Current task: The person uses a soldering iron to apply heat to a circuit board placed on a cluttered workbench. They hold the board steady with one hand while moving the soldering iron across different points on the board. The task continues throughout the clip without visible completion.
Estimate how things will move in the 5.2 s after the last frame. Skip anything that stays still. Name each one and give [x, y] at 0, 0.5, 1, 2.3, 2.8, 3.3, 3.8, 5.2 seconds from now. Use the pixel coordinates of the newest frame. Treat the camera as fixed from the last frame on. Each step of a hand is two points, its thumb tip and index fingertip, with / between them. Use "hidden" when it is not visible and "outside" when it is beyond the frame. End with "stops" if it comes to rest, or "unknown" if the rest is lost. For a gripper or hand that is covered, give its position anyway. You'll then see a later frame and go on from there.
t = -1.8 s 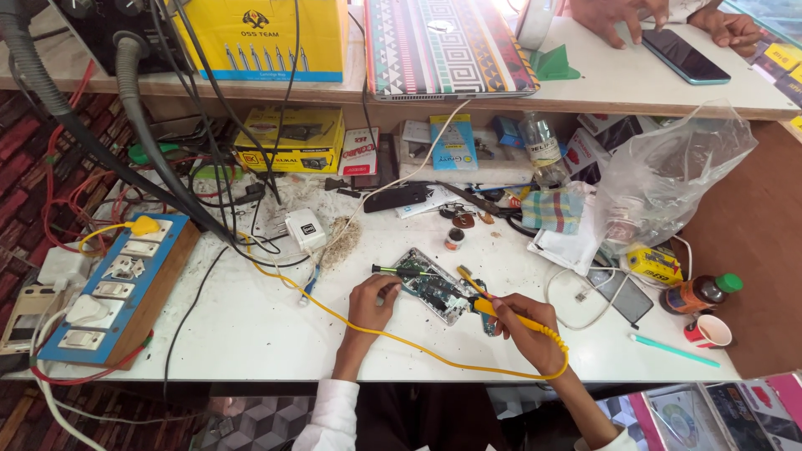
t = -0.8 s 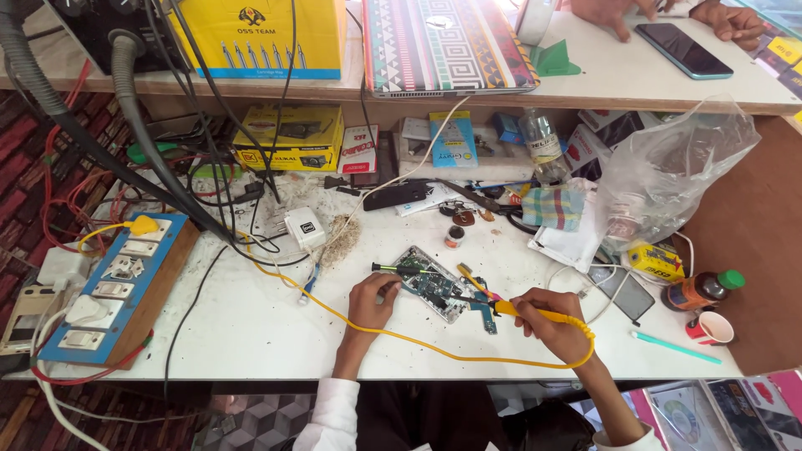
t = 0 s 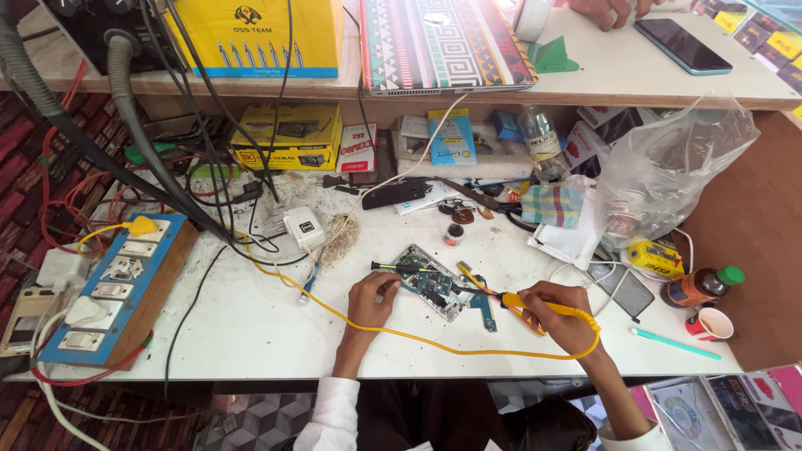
yellow soldering iron: [514, 301] [512, 299] [508, 302] [502, 305] [503, 306] [502, 307] [497, 307] [490, 304]
right hand: [526, 297]/[520, 300] [524, 296]/[517, 299] [521, 299]/[514, 301] [512, 303]/[504, 309] [511, 305]/[505, 310] [510, 305]/[504, 312] [504, 308]/[501, 312] [499, 303]/[491, 304]

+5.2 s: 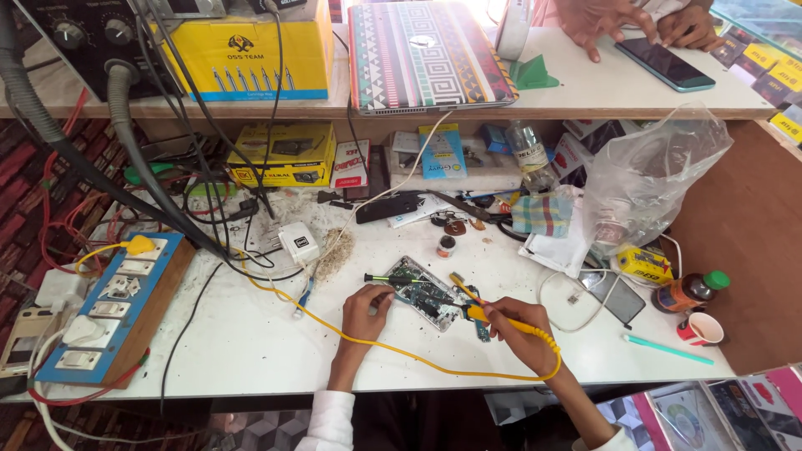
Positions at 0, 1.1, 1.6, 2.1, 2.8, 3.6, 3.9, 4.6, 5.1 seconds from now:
right hand: [489, 311]/[482, 312] [485, 312]/[479, 314] [482, 319]/[475, 317] [478, 322]/[476, 325] [476, 323]/[476, 323] [497, 312]/[493, 315] stops

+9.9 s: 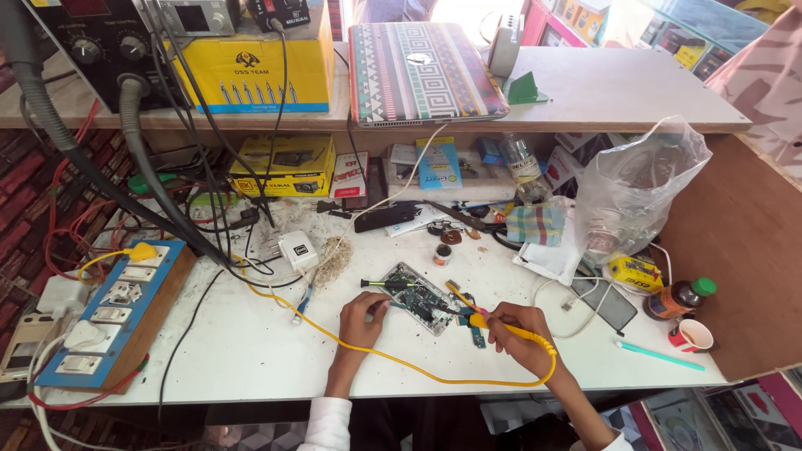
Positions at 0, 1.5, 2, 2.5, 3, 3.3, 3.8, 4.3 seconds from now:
left hand: [388, 303]/[388, 297] [385, 301]/[386, 292] [385, 301]/[384, 288] [385, 299]/[382, 285] stops

